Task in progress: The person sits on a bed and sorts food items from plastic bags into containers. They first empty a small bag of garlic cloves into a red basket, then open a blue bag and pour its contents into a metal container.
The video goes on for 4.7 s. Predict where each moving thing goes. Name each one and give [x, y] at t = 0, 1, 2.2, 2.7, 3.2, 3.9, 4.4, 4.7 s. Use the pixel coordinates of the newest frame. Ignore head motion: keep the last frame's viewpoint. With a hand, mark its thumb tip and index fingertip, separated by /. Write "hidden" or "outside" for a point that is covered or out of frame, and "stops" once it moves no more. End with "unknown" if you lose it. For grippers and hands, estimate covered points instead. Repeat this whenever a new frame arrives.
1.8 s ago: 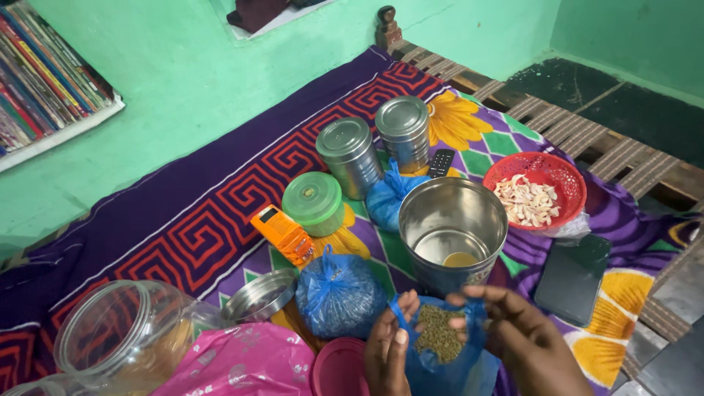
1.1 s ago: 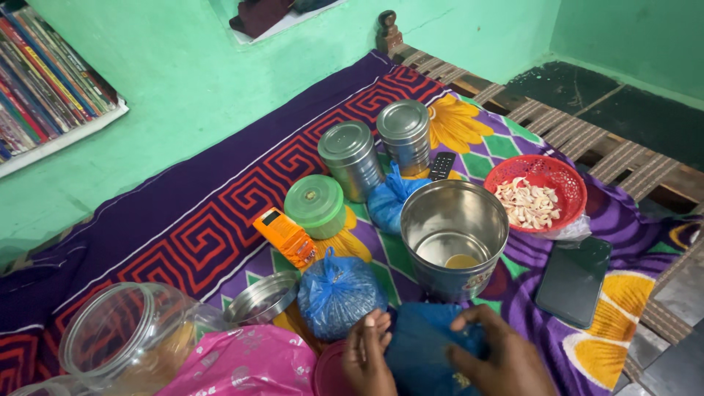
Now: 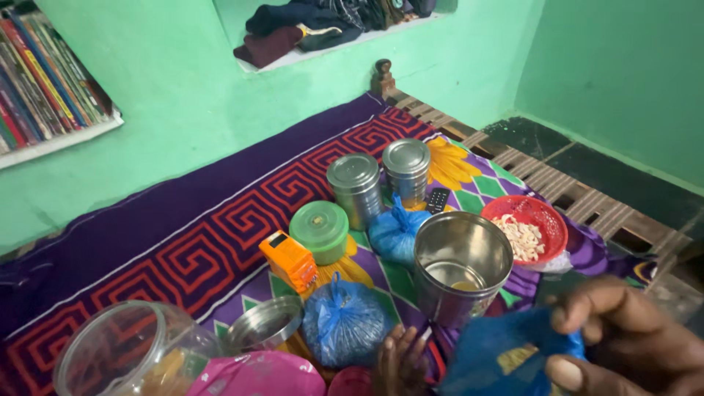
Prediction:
blue plastic bag of seeds: [508, 358] [459, 355] [476, 376] [436, 374] [478, 365] [475, 362] [446, 360] [452, 361]
large open steel container: [462, 266] [462, 266] [480, 297] [492, 316] [450, 278] [474, 264] stops
small yellow cup: [464, 286] [464, 286] [466, 316] [467, 334] [581, 260] [521, 296] stops
left hand: [391, 343]/[401, 326] [412, 344]/[401, 329] [455, 366]/[454, 341] [472, 380]/[479, 372] [446, 356]/[436, 323] [454, 367]/[451, 327] [429, 386]/[421, 340] [439, 366]/[422, 336]
right hand: [555, 367]/[570, 326] [459, 330]/[461, 302] [487, 321]/[481, 295] [463, 346]/[458, 319] [562, 273]/[601, 248] [503, 285]/[512, 254] [465, 384]/[442, 340] [462, 378]/[458, 355]

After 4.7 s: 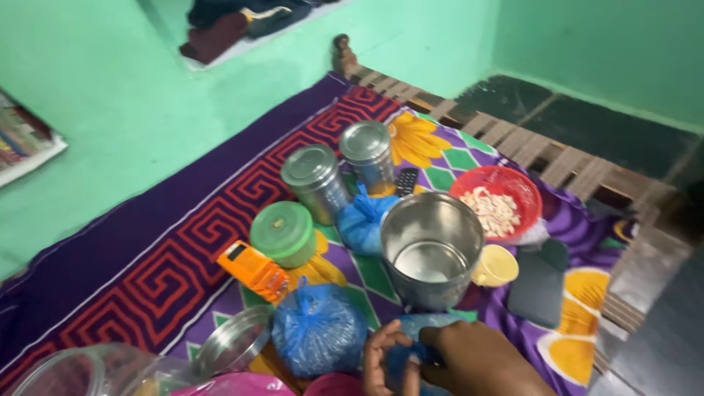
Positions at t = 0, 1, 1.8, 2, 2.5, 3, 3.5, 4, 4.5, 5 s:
blue plastic bag of seeds: [420, 350] [410, 363] [369, 329] [339, 335] [342, 312] [356, 294] [376, 281] [383, 267] [391, 264] [393, 260]
left hand: [411, 353]/[391, 325] [374, 355]/[365, 333] [348, 325]/[384, 301] [340, 325]/[381, 293] [289, 331]/[350, 269] [283, 342]/[347, 279] [309, 313]/[345, 279] [325, 287]/[357, 269] [328, 276]/[359, 264] [328, 265]/[357, 256]
right hand: [425, 373]/[423, 345] [412, 339]/[412, 338] [351, 279]/[355, 284] [304, 281]/[316, 296] [394, 204]/[383, 200] [415, 187]/[388, 171] [439, 175]/[415, 170] [446, 164]/[429, 160] [458, 163]/[442, 163] [464, 164]/[451, 162]

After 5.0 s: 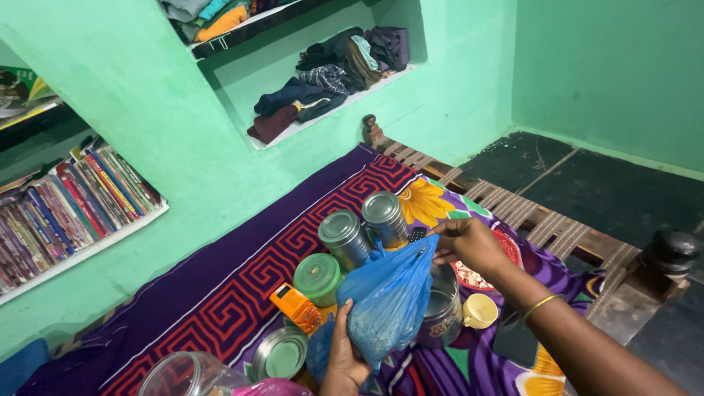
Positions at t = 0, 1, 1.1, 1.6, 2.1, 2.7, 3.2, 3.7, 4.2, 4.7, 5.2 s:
blue plastic bag of seeds: [389, 303] [389, 298] [389, 297] [390, 296] [389, 294] [383, 288] stops
left hand: [346, 302]/[368, 299] [352, 295]/[369, 295] [352, 295]/[369, 294] [353, 293]/[368, 295] [351, 292]/[368, 293] [344, 285]/[364, 287] [347, 286]/[364, 287] [348, 283]/[364, 286] [347, 281]/[363, 284] [346, 280]/[359, 287] [346, 280]/[358, 287]

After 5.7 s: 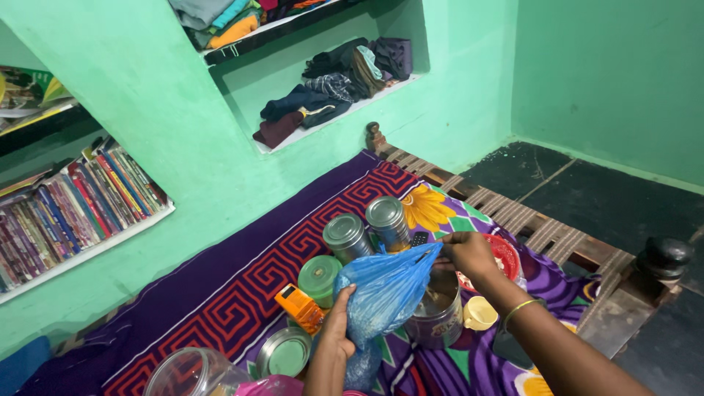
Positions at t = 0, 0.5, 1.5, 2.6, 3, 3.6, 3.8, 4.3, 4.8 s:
left hand: [351, 284]/[364, 289] [353, 283]/[365, 290] [354, 283]/[362, 291] [365, 286]/[372, 293] [363, 283]/[368, 288] [357, 280]/[363, 286] [356, 278]/[362, 283] [356, 276]/[360, 282] [356, 274]/[355, 278]
right hand: [442, 246]/[438, 246] [443, 246]/[439, 245] [444, 249]/[440, 249] [455, 254]/[450, 254] [453, 252]/[449, 250] [453, 251]/[445, 246] [450, 248]/[444, 246] [449, 244]/[443, 241] [450, 242]/[443, 241]

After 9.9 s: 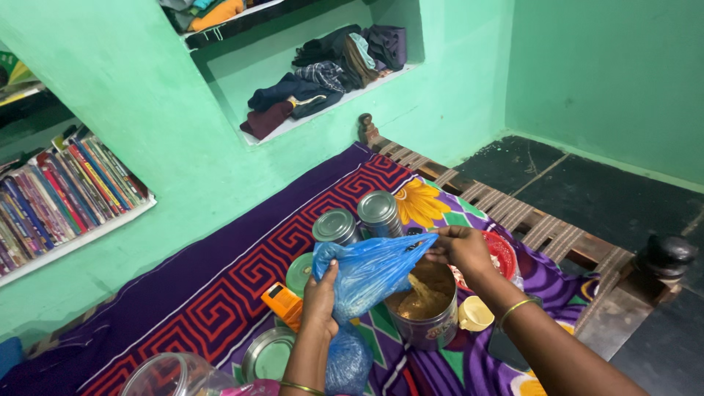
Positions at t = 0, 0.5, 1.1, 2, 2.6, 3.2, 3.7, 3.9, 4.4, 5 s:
right hand: [439, 234]/[431, 236] [439, 235]/[431, 237] [440, 235]/[432, 237] [439, 241]/[432, 242] [441, 241]/[433, 242] [439, 243]/[433, 242] [440, 247]/[433, 243] [441, 248]/[434, 244] [442, 248]/[435, 246] [440, 255]/[432, 253]

